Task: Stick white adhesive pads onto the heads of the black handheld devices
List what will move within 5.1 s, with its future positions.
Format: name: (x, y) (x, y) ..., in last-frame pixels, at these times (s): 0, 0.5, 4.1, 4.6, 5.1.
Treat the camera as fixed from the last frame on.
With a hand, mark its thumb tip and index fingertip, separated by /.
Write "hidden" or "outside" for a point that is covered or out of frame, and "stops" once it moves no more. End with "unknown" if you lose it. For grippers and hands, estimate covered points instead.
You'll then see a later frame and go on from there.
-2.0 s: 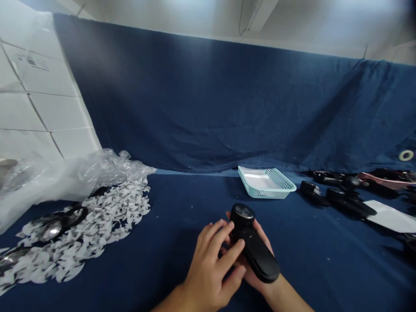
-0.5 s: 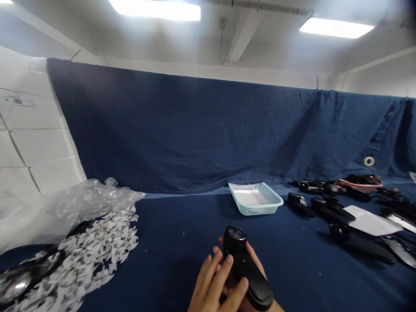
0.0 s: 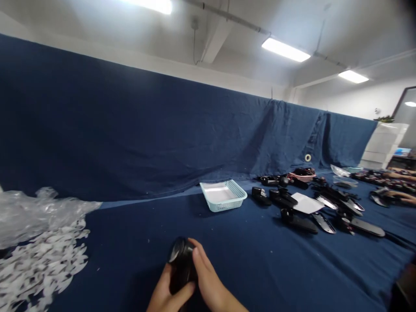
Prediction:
black handheld device with open head: (299, 223) (299, 223) (256, 235) stops
right hand: (197, 250)/(187, 241) (195, 250)/(185, 244) (257, 247)/(255, 233) (261, 248)/(257, 231) (261, 250)/(256, 229)

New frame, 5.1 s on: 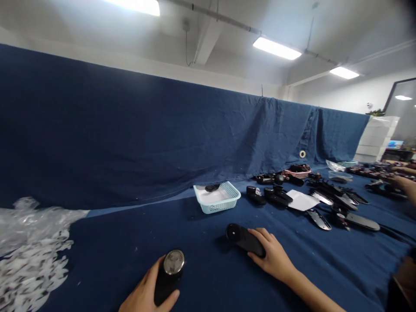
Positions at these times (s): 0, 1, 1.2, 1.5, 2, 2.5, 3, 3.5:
black handheld device with metal mesh head: (167, 281) (169, 283) (169, 282) (170, 281) (170, 281) (169, 276) (169, 278) (165, 300)
black handheld device with open head: (245, 240) (253, 232) (258, 231) (264, 228) (262, 230) (264, 229) (263, 232) (258, 257)
left hand: (168, 286)/(161, 260) (169, 295)/(165, 264) (170, 294)/(166, 264) (171, 295)/(166, 264) (171, 298)/(167, 265) (165, 292)/(160, 268) (171, 292)/(162, 261) outside/(172, 287)
right hand: (254, 253)/(248, 231) (260, 232)/(261, 231) (265, 229)/(266, 228) (273, 227)/(275, 226) (274, 226)/(277, 224) (274, 227)/(277, 225) (268, 232)/(269, 225) (158, 301)/(168, 245)

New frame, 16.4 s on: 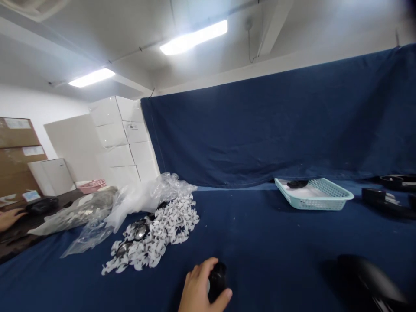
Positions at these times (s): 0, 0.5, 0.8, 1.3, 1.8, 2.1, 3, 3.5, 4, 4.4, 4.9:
black handheld device with open head: (374, 286) (374, 286) (374, 286) (375, 302) (303, 271) (302, 263) (305, 275) (306, 261) (303, 262) (299, 262) (299, 262)
round black and metal mesh cap: (217, 280) (218, 276) (210, 269) (208, 255) (277, 244) (268, 242) (257, 249) stops
white round notched pad: hidden hidden hidden hidden hidden hidden hidden hidden (216, 216) (292, 229) (282, 230)
left hand: (220, 291)/(217, 261) (223, 285)/(218, 259) (218, 272)/(210, 249) (215, 265)/(211, 243) (282, 252)/(278, 228) (272, 247)/(266, 227) (218, 226)/(218, 227) (185, 233)/(184, 229) (215, 217)/(216, 219) (289, 227)/(292, 232) (282, 228)/(286, 240)

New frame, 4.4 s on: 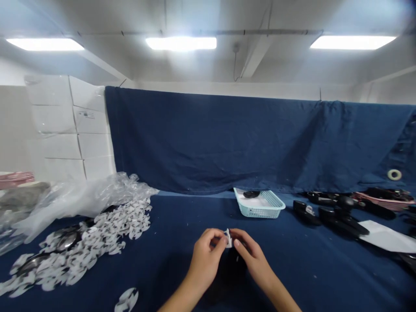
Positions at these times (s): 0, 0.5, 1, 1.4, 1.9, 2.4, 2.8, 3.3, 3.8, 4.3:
white round notched pad: (228, 238) (220, 240) (228, 246) (241, 253) (241, 253) (239, 253) (238, 254) (239, 255) stops
left hand: (225, 237)/(227, 241) (219, 238)/(222, 249) (221, 245)/(226, 248) (232, 276)/(232, 257) (239, 297)/(233, 248) (232, 292)/(238, 251) stops
right hand: (233, 241)/(228, 234) (229, 251)/(226, 244) (235, 247)/(233, 251) (245, 249)/(246, 256) (247, 250)/(245, 256) (245, 251)/(243, 257) (242, 251)/(241, 253) (242, 252)/(243, 255) (243, 249)/(243, 260) (249, 258)/(241, 258)

